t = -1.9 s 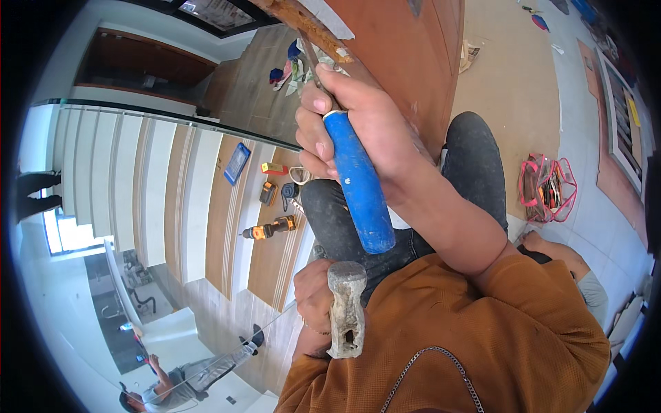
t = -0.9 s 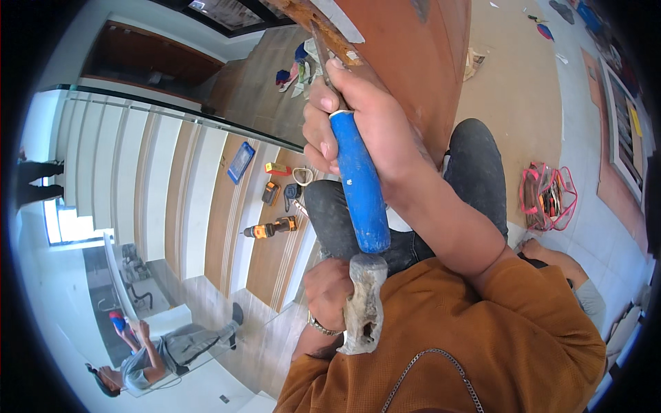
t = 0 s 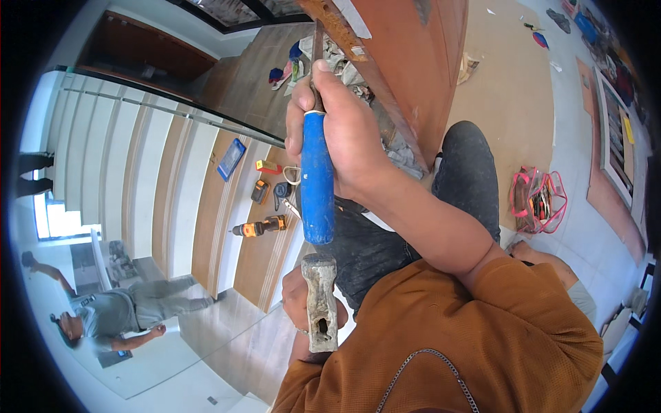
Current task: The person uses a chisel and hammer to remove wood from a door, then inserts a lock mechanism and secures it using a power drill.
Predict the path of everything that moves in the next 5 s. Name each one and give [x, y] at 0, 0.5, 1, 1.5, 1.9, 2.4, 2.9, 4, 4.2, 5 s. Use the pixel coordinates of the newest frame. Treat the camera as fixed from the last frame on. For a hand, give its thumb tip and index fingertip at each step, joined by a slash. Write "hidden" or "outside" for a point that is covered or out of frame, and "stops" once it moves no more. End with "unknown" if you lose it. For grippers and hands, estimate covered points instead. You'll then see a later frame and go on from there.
blue-handled chisel: [315, 136] [308, 144] [317, 149] [326, 152] [331, 149] [329, 150] [334, 153] [322, 140] [330, 136] [306, 136]
claw hammer: [320, 303] [325, 295] [318, 280] [333, 282] [334, 281] [332, 282] [338, 288] [341, 298] [343, 297] [300, 288]
left hand: [332, 292]/[331, 283] [342, 289]/[333, 272] [327, 289]/[328, 264] [345, 297]/[333, 267] [348, 292]/[336, 264] [342, 288]/[334, 265] [355, 297]/[340, 270] [358, 284]/[338, 276] [358, 285]/[342, 277] [304, 288]/[314, 270]
right hand: [321, 63]/[304, 106] [321, 68]/[302, 114] [335, 88]/[313, 122] [345, 93]/[322, 125] [348, 89]/[324, 120] [347, 87]/[320, 119] [351, 90]/[325, 122] [328, 61]/[299, 101] [338, 54]/[305, 93] [320, 53]/[290, 88]

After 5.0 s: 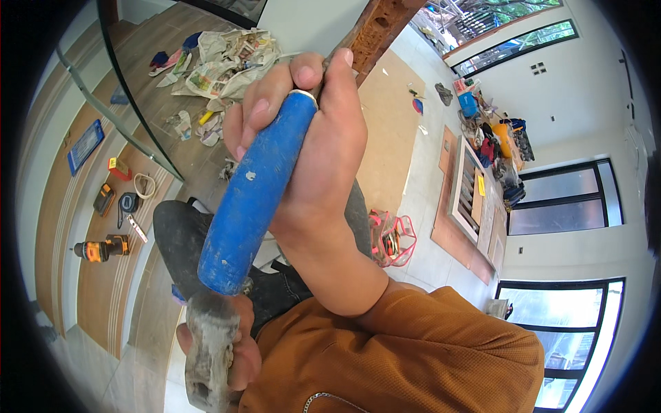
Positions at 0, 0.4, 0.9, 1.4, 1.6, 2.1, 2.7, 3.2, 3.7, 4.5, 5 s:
blue-handled chisel: [279, 145] [276, 145] [272, 145] [296, 151] [298, 178] [333, 154] [347, 142] [334, 148] [325, 143] [343, 164] [335, 150]
claw hammer: [211, 351] [189, 343] [187, 374] [184, 326] [187, 327] [214, 354] [280, 356] [330, 408] [286, 364] [310, 366] [301, 324]
left hand: [220, 351]/[218, 323] [193, 360]/[201, 316] outside/[215, 356] [214, 383]/[212, 322] [210, 370]/[211, 315] [241, 386]/[231, 337] [308, 350]/[295, 347] [338, 361]/[317, 358] [321, 344]/[285, 335] [323, 346]/[297, 331] [319, 323]/[286, 309]
right hand: [356, 59]/[305, 74] [362, 59]/[305, 73] [359, 59]/[302, 74] [356, 68]/[315, 89] [353, 82]/[308, 120] [359, 73]/[345, 106] [368, 57]/[374, 93] [360, 59]/[362, 95] [354, 64]/[341, 100] [363, 81]/[349, 121] [360, 82]/[344, 119]

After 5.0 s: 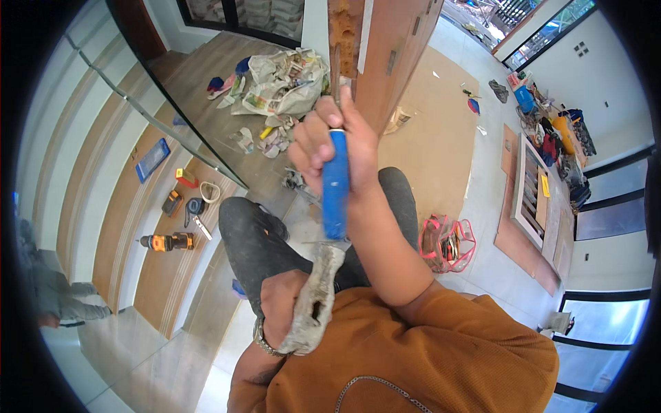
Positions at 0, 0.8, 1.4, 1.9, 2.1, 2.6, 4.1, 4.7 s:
blue-handled chisel: [337, 147] [277, 228] [208, 285] [175, 270] [177, 273] [250, 307] hidden hidden
claw hammer: [314, 299] [249, 262] [208, 288] [183, 263] [185, 268] [257, 304] hidden hidden
copper-colored flush bolt lock: [202, 227] [202, 227] [202, 227] [202, 227] [202, 227] [202, 227] hidden [243, 204]
left hand: [329, 300]/[303, 285] [286, 274]/[266, 260] [213, 278]/[212, 282] [187, 270]/[182, 271] [188, 271]/[184, 273] [259, 311]/[255, 309] [214, 240]/[212, 242] [248, 210]/[242, 207]
right hand: [352, 88]/[336, 120] [277, 184]/[270, 219] [248, 229]/[245, 209] [241, 224]/[243, 207] [240, 227]/[240, 211] [241, 225]/[239, 209] [234, 228]/[236, 214] [356, 215]/[358, 195]

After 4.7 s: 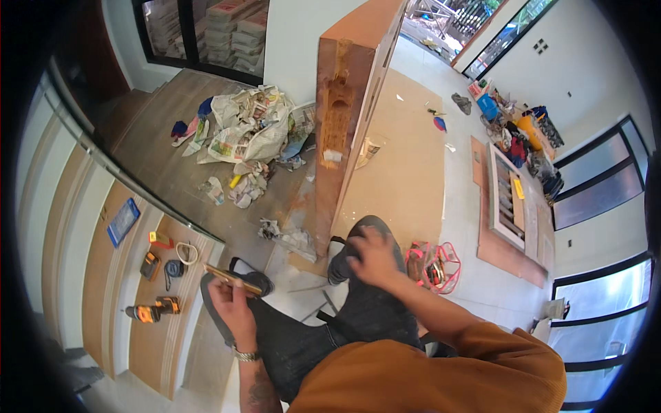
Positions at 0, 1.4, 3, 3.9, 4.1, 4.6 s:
copper-colored flush bolt lock: [232, 280] [343, 100] [355, 105] [358, 111] [368, 105] [368, 104]
left hand: [237, 280]/[230, 277] [349, 132]/[323, 114] [339, 143]/[327, 140] [350, 158]/[332, 148] [350, 155]/[332, 146] [340, 153]/[325, 151]
right hand: [346, 265]/[346, 245] [383, 172]/[391, 145] [350, 87]/[333, 18] [331, 143]/[300, 64] [337, 101]/[320, 37] [322, 89]/[320, 33]

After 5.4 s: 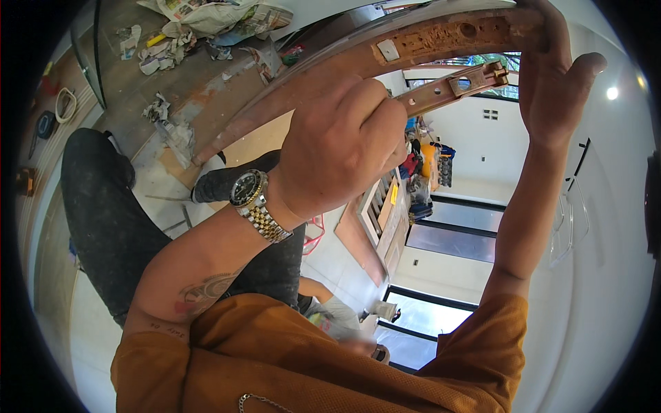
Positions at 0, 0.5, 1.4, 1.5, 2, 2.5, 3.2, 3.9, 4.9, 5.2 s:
copper-colored flush bolt lock: [446, 90] [444, 94] [449, 37] stops
left hand: [385, 120]/[381, 132] [381, 116]/[385, 119] [384, 61]/[383, 61] [387, 61]/[384, 61] [385, 66]/[379, 70] [376, 65]/[373, 58] [385, 44]/[381, 23] [384, 38]/[376, 32] stops
right hand: [615, 64]/outside [566, 52]/outside [494, 22]/outside [503, 32]/outside [490, 25]/outside [489, 23]/outside [491, 20]/outside [492, 17]/outside [502, 21]/outside [499, 19]/outside

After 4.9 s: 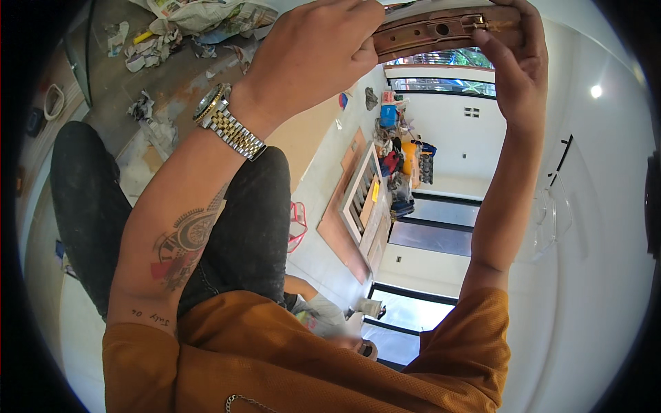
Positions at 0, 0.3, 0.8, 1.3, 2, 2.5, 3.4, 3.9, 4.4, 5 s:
copper-colored flush bolt lock: [429, 32] [427, 32] [426, 32] [436, 34] [404, 34] [432, 89] [445, 107] [430, 104] [414, 51] [408, 42]
left hand: [367, 35]/[359, 28] [365, 35]/[359, 28] [363, 38]/[362, 28] [372, 46]/[366, 35] [201, 27]/[191, 29] unknown
right hand: [480, 18]/outside [478, 16]/outside [490, 22]/outside [473, 30]/[488, 1] [456, 24]/outside [476, 81]/[471, 70] [483, 103]/[480, 93] [462, 96]/[464, 91] [461, 37]/[516, 46] [474, 40]/[531, 24]

